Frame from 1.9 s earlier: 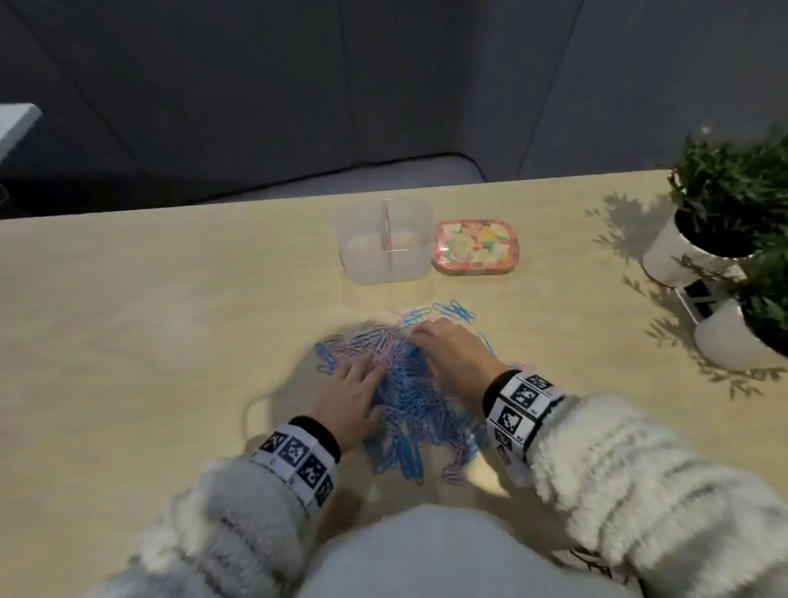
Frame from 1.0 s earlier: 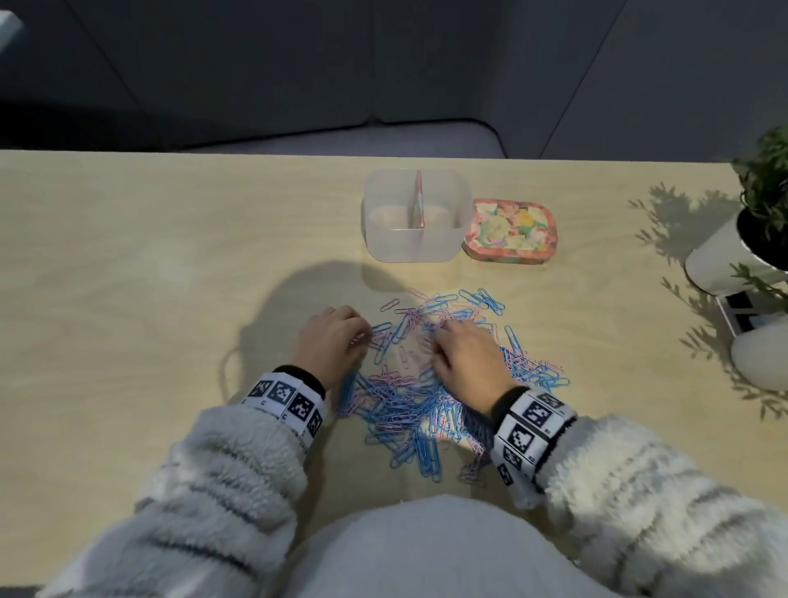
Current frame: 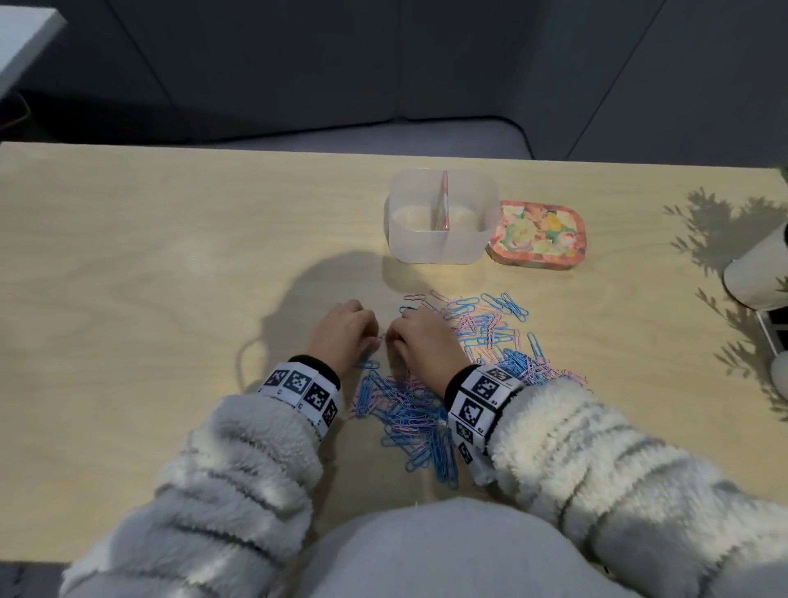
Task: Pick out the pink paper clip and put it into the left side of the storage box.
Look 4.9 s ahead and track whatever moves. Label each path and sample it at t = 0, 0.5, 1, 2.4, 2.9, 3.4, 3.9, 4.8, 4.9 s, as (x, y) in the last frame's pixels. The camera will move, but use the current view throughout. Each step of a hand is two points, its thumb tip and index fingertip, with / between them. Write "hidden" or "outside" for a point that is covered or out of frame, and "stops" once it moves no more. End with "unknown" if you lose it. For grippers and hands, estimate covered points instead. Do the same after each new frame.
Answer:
left hand: (379, 335)/(373, 331) (374, 325)/(372, 324) (412, 198)/(417, 200) (403, 335)/(397, 333) (421, 296)/(418, 287) (420, 302)/(416, 298) (415, 303)/(415, 304) (437, 327)/(421, 333) (431, 331)/(419, 333)
right hand: (395, 337)/(395, 334) (425, 222)/(420, 232) (464, 266)/(450, 267) (448, 329)/(440, 332) (457, 339)/(449, 329) (441, 221)/(438, 220) (451, 266)/(440, 269) (448, 350)/(446, 351) (451, 355)/(449, 352)

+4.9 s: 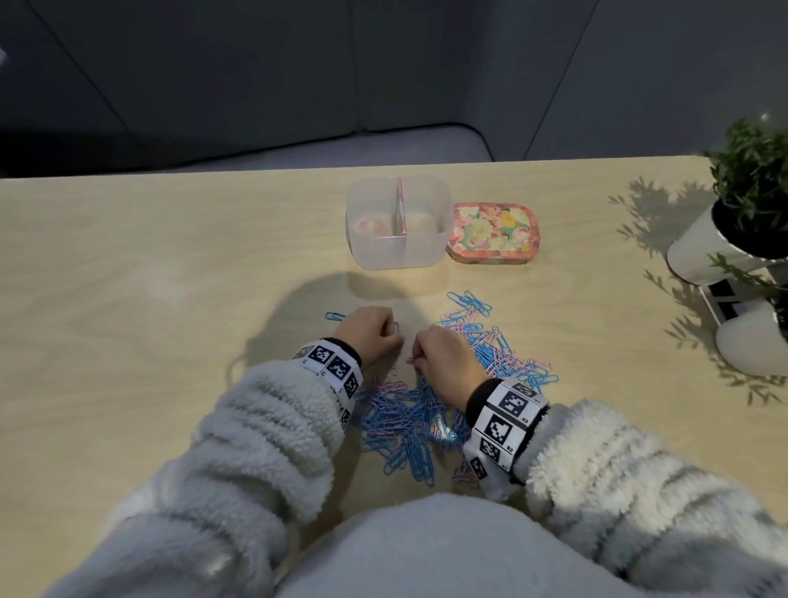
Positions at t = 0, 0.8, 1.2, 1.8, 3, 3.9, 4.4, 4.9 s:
left hand: (400, 334)/(387, 337) (375, 346)/(369, 345) (370, 358)/(362, 359) (379, 373)/(376, 359) (365, 253)/(363, 257) (314, 366)/(310, 357) (294, 368)/(293, 363) (329, 376)/(323, 370)
right hand: (420, 355)/(419, 353) (429, 335)/(420, 338) (381, 206)/(386, 207) (392, 374)/(395, 362) (411, 214)/(398, 218) (345, 359)/(337, 358) (360, 339)/(349, 336) (369, 354)/(362, 353)

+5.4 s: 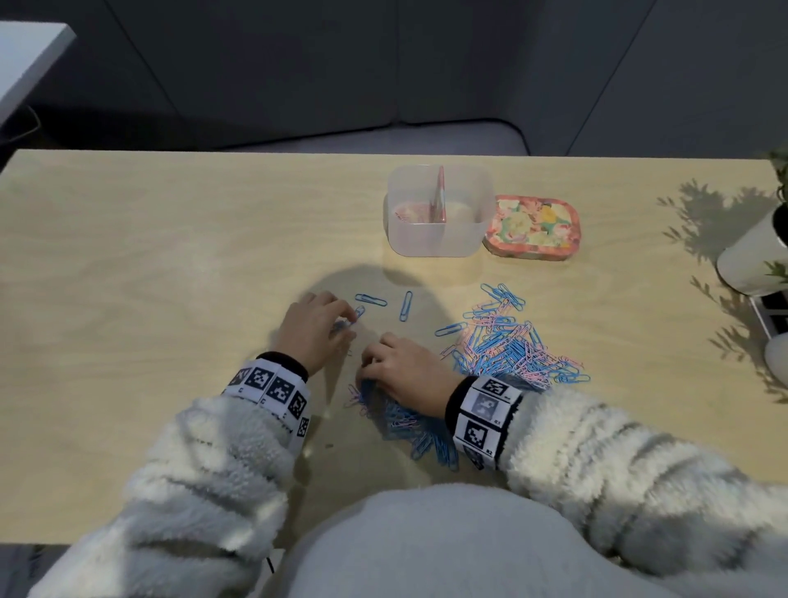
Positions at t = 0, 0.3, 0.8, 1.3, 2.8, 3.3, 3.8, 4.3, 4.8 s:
left hand: (354, 327)/(353, 319) (358, 381)/(351, 364) (371, 381)/(363, 363) (383, 379)/(376, 362) (402, 384)/(380, 364) (396, 375)/(391, 356) (386, 361)/(389, 358) (393, 352)/(394, 352) (391, 356)/(393, 353)
right hand: (385, 392)/(370, 388) (392, 346)/(389, 347) (386, 374)/(387, 363) (403, 364)/(395, 360) (424, 382)/(411, 370) (433, 398)/(429, 387) (418, 310)/(420, 313) (421, 185)/(418, 181) (414, 365)/(416, 354)

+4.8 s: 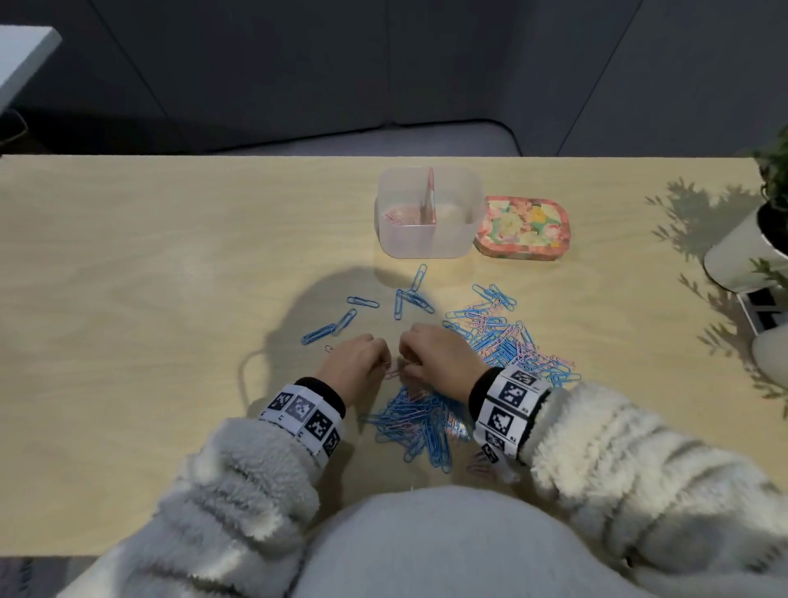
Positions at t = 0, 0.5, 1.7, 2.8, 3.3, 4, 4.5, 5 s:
left hand: (384, 358)/(386, 355) (411, 211)/(415, 213) (342, 352)/(342, 347) (395, 359)/(392, 362) (438, 330)/(434, 338) (436, 333)/(438, 336) (446, 356)/(438, 339) (432, 350)/(420, 349)
right hand: (406, 367)/(408, 356) (410, 359)/(409, 354) (421, 250)/(413, 253) (458, 335)/(464, 333) (475, 312)/(471, 315) (486, 321)/(473, 311) (467, 355)/(467, 353) (467, 350)/(469, 350)

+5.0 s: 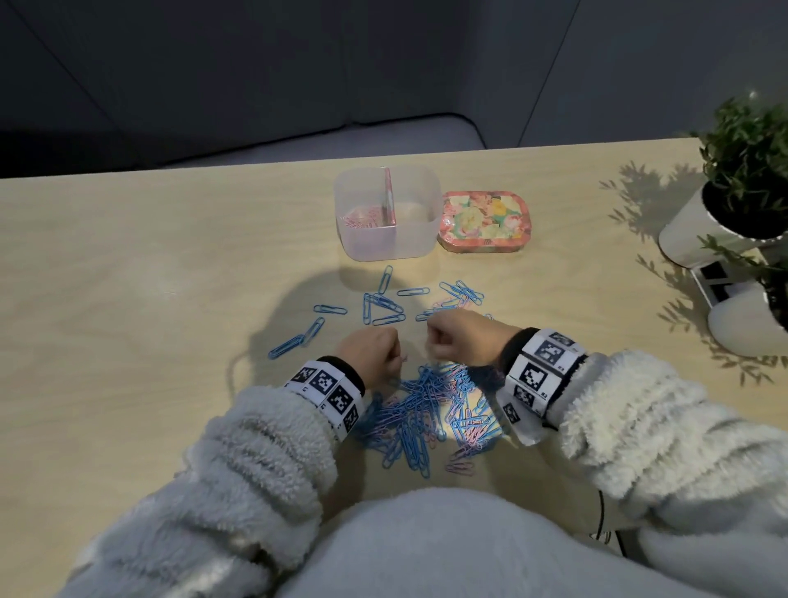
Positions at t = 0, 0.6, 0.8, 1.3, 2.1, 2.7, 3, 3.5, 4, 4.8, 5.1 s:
left hand: (403, 352)/(391, 352) (385, 343)/(380, 342) (373, 257)/(371, 249) (366, 212)/(373, 197) (403, 340)/(409, 335) (434, 302)/(434, 296) (417, 305)/(416, 302) (406, 280)/(406, 286) (455, 329)/(443, 331) (472, 348)/(468, 342) (453, 330)/(447, 331)
right hand: (438, 349)/(439, 349) (379, 187)/(376, 206) (411, 175)/(400, 185) (508, 346)/(515, 343) (462, 332)/(450, 329) (455, 306)/(464, 305) (472, 317)/(469, 319) (481, 303)/(477, 310) (483, 317)/(486, 320) (542, 337)/(550, 342) (530, 356)/(537, 362)

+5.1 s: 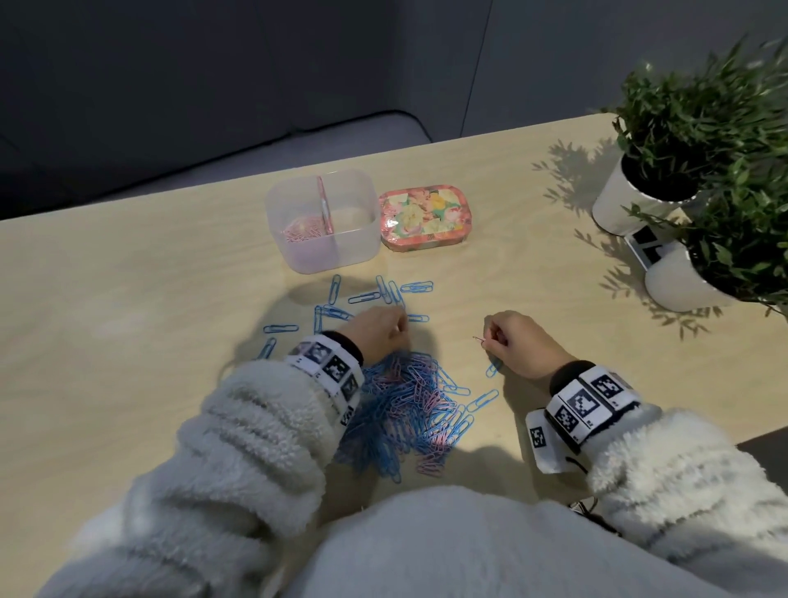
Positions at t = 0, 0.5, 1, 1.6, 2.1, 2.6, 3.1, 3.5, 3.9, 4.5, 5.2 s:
pink paper clip: (480, 339) (438, 290) hidden hidden hidden hidden hidden hidden hidden hidden hidden
small bunch of pink paper clips: hidden hidden hidden (354, 351) (354, 351) (356, 348) (344, 341) (334, 335) (330, 347) hidden hidden
left hand: (406, 331)/(401, 332) (309, 219)/(305, 211) (305, 300)/(311, 294) (388, 427)/(382, 410) (374, 420)/(365, 405) (351, 345)/(349, 338) (357, 342)/(362, 331) (337, 334)/(344, 334) (329, 333)/(330, 336) (362, 388)/(349, 382) (386, 357)/(386, 353)
right hand: (487, 344)/(493, 348) (445, 294)/(442, 299) (303, 197)/(295, 199) (439, 382)/(417, 365) (392, 353)/(387, 350) (446, 321)/(436, 320) (426, 340)/(423, 336) (391, 388)/(393, 384) (422, 353)/(412, 357) (428, 302)/(437, 309) (407, 372)/(406, 375)

